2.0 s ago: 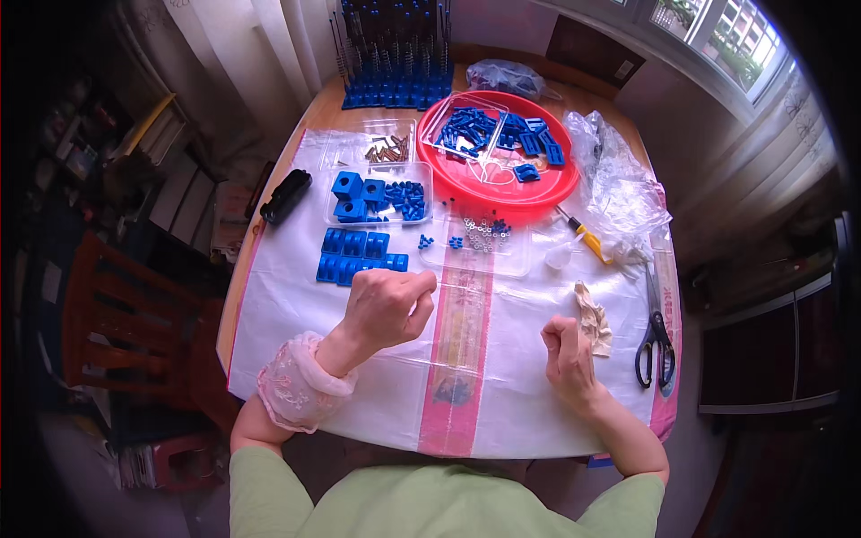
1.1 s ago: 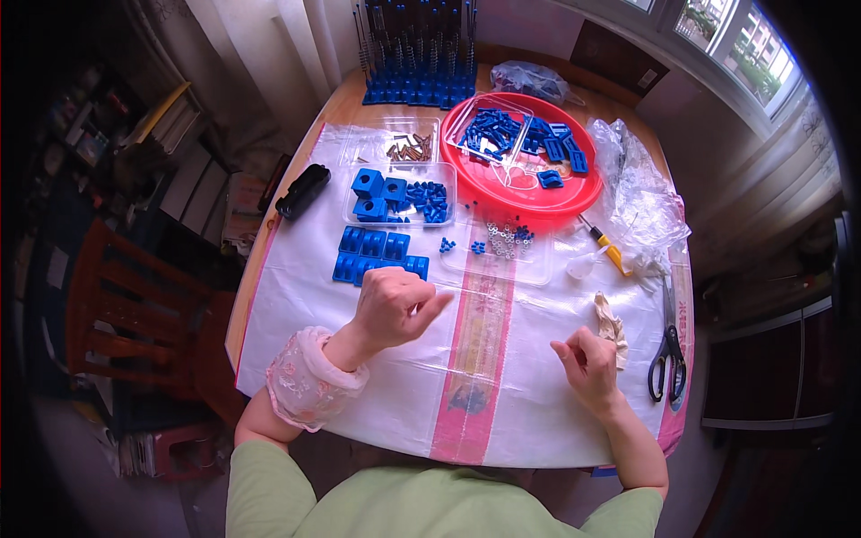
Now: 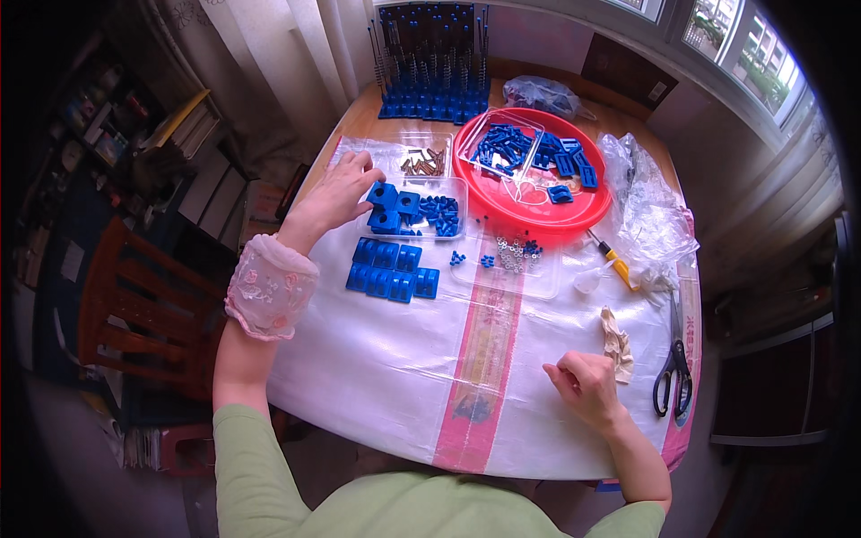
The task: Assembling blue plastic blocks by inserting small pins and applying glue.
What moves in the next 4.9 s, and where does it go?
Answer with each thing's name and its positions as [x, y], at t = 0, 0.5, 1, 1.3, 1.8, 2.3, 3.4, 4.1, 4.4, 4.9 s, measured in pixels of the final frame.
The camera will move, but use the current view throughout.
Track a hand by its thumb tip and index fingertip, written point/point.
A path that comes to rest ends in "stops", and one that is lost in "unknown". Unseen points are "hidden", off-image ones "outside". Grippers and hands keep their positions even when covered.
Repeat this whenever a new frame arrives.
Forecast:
blue square plate with round hole: [382, 194] [383, 194] [379, 191] [425, 219] [522, 375] [523, 385] [525, 389] [538, 371] [534, 370] [531, 363]
left hand: [369, 203]/[381, 180] [369, 205]/[382, 182] [370, 202]/[378, 178] [418, 246]/[422, 213] [511, 393]/[529, 357] [513, 401]/[530, 370] [511, 402]/[531, 371] [514, 397]/[526, 355] [514, 384]/[525, 355] [518, 373]/[526, 348]
right hand: [548, 369]/[567, 377] [547, 370]/[567, 377] [548, 369]/[567, 377] [551, 369]/[565, 372] [536, 383]/[524, 372] [528, 391]/[520, 387] [527, 390]/[520, 388] [541, 385]/[541, 356] [536, 390]/[542, 356] [530, 387]/[536, 358]

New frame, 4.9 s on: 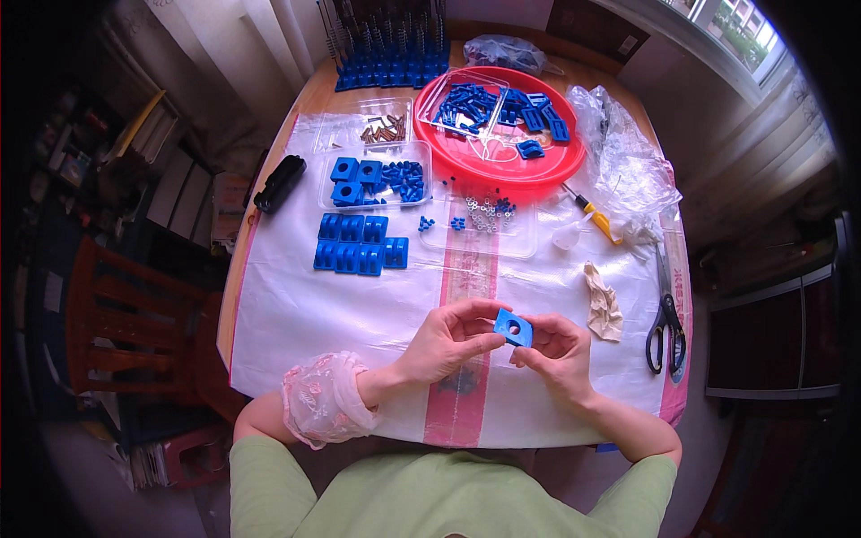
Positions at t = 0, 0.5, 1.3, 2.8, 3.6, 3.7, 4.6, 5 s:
blue square plate with round hole: [514, 328] [500, 348] [503, 369] [504, 346] [502, 337] stops
left hand: [501, 339]/[508, 312] [489, 349]/[501, 331] [500, 382]/[515, 366] [507, 358]/[513, 365] [505, 342]/[514, 356] [504, 342]/[515, 356] [506, 346]/[508, 359] [496, 340]/[499, 354]
right hand: [516, 353]/[519, 322] [505, 390]/[512, 317] [509, 381]/[499, 348] [508, 361]/[505, 323] [500, 351]/[503, 319] stops

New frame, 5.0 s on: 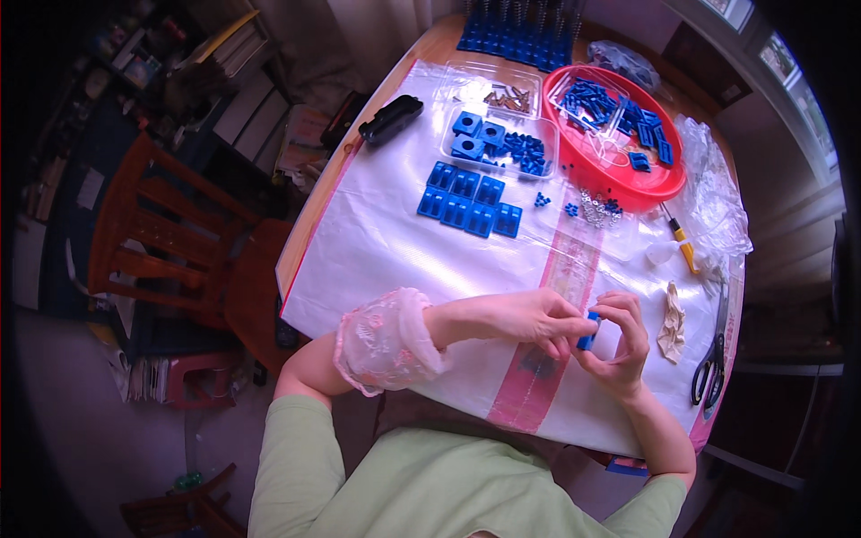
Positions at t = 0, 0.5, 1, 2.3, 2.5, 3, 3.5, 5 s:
blue square plate with round hole: [589, 331] [575, 333] [573, 332] [567, 335] [569, 334] [582, 318] [593, 312] [590, 319]
blue square plate with round hole: [467, 124] [467, 124] [467, 124] [469, 127] [472, 127] [543, 269] [555, 280] [581, 318]
left hand: [590, 330]/[583, 345] [434, 112]/[446, 110] [454, 128]/[467, 110] [446, 129]/[459, 114] [450, 129]/[462, 110] [531, 286]/[547, 252] [570, 273]/[566, 283] [589, 318]/[595, 308]
right hand: [577, 344]/[597, 311] [569, 346]/[583, 314] [568, 348]/[581, 314] [564, 349]/[576, 315] [564, 349]/[576, 315] [572, 332]/[592, 302] [580, 327]/[603, 296] [576, 338]/[597, 292]

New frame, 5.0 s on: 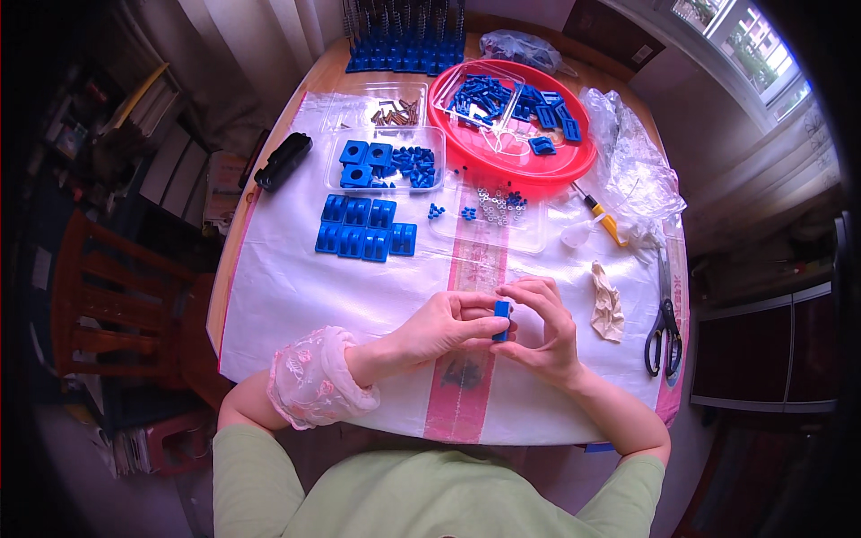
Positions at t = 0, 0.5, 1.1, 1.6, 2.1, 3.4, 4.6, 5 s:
blue square plate with round hole: [504, 321] [506, 319] [507, 319] [512, 313] [509, 320] [496, 302] [499, 294] [499, 294]
blue square plate with round hole: [498, 321] [500, 319] [500, 318] [498, 310] [499, 318] [496, 296] stops
blue ribbed block: [402, 239] [402, 239] [402, 239] [402, 239] [402, 239] hidden [428, 272] [430, 269]
left hand: [502, 321]/[512, 308] [501, 320]/[511, 311] [500, 318]/[512, 314] [493, 301]/[517, 302] [499, 312]/[519, 310] [443, 251]/[445, 227] [420, 286]/[443, 249] [423, 286]/[441, 256]
right hand: [495, 343]/[505, 293] [498, 341]/[507, 296] [500, 339]/[506, 297] [504, 331]/[513, 291] [502, 337]/[504, 294] [501, 321]/[513, 300] [521, 299]/[534, 277] [621, 272]/[639, 264]

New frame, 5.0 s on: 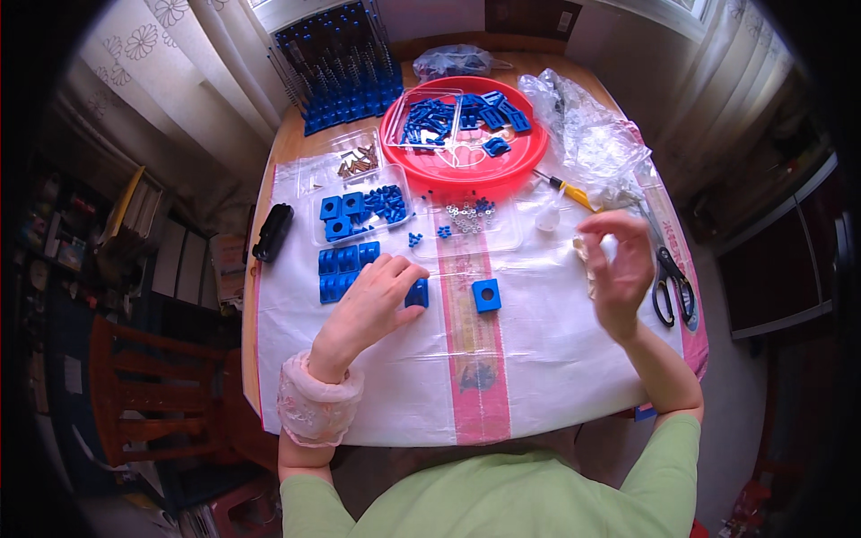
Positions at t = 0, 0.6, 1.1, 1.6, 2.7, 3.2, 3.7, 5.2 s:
blue square plate with round hole: [487, 299] [487, 299] [487, 299] [487, 299] [487, 299] [487, 299] [481, 282] [478, 269]
blue square plate with round hole: [486, 293] [486, 293] [487, 297] [503, 305] [476, 283] [499, 345] [491, 333] [494, 304]
white glue bottle with thin nozzle: [548, 219] [548, 219] [558, 208] [570, 243] [575, 252] [575, 254] [574, 254] [597, 249]
left hand: [419, 309]/[425, 278] [482, 314]/[476, 273] [491, 322]/[480, 289] [500, 304]/[501, 305] [455, 277]/[481, 286] [492, 332]/[499, 353] [483, 323]/[493, 311] [481, 305]/[506, 295]
right hand: [585, 238]/[598, 224] [554, 240]/[562, 210] [555, 220]/[566, 206] [570, 248]/[566, 243] [582, 252]/[572, 247] [582, 255]/[573, 250] [581, 256]/[572, 252] [607, 232]/[601, 244]

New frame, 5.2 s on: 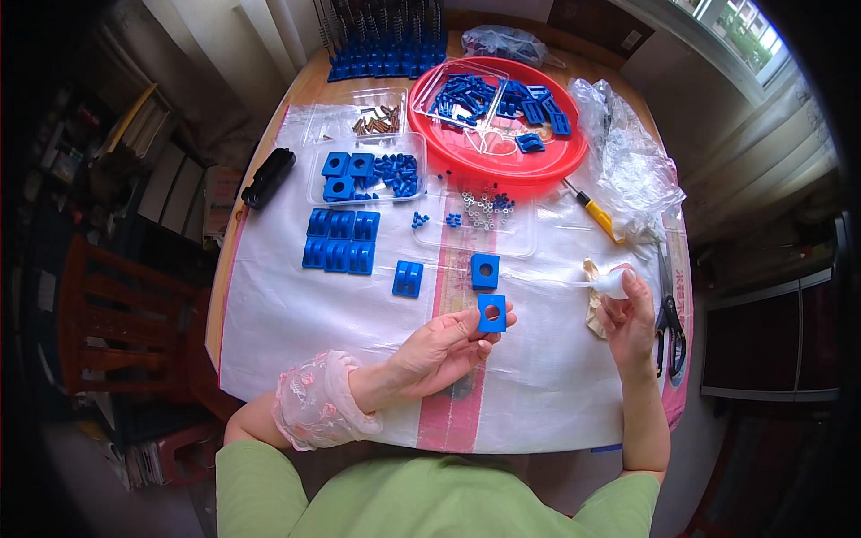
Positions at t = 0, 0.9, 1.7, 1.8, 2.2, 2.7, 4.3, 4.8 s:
right hand: [628, 270]/[617, 279] [626, 281]/[621, 290] [629, 284]/[623, 292] [628, 285]/[622, 291] [627, 285]/[622, 293] [626, 286]/[620, 292] [637, 277]/[633, 288] [635, 277]/[632, 289]

